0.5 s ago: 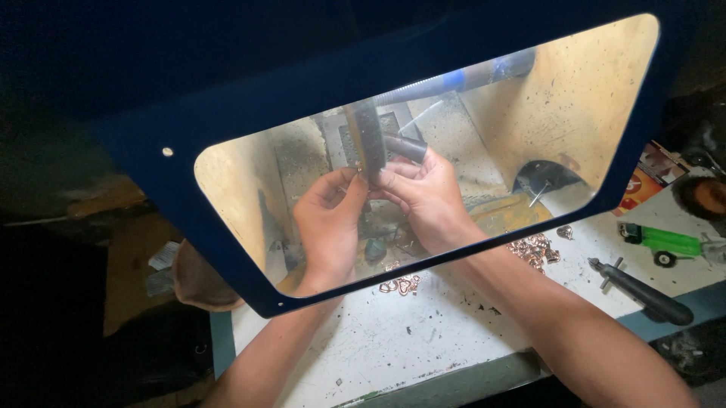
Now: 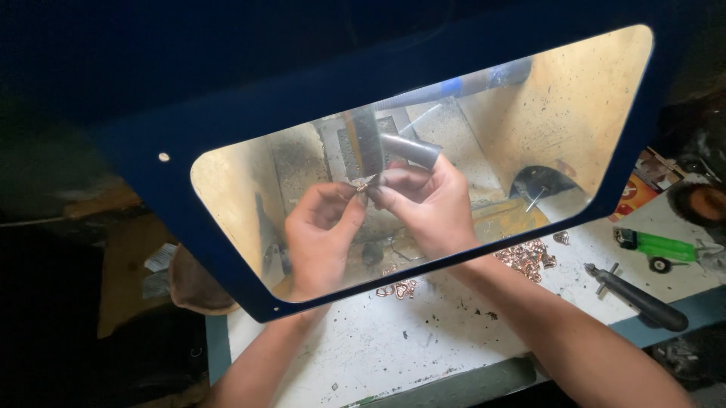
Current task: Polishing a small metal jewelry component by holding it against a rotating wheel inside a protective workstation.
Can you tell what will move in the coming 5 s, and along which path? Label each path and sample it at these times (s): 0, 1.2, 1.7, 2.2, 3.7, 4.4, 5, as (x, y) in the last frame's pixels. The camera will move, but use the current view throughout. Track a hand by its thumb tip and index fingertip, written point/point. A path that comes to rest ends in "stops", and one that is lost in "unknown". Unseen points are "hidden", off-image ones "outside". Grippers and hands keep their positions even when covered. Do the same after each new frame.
left hand: (367, 196)/(357, 187) (367, 205)/(353, 183) (365, 198)/(350, 181) (364, 181)/(348, 173) (359, 170)/(347, 163) (364, 205)/(346, 195) (366, 196)/(351, 188)
right hand: (363, 189)/(385, 155) (378, 191)/(379, 145) (374, 189)/(390, 140) (372, 180)/(394, 136) (365, 174)/(387, 136) (374, 202)/(398, 149) (374, 191)/(396, 148)

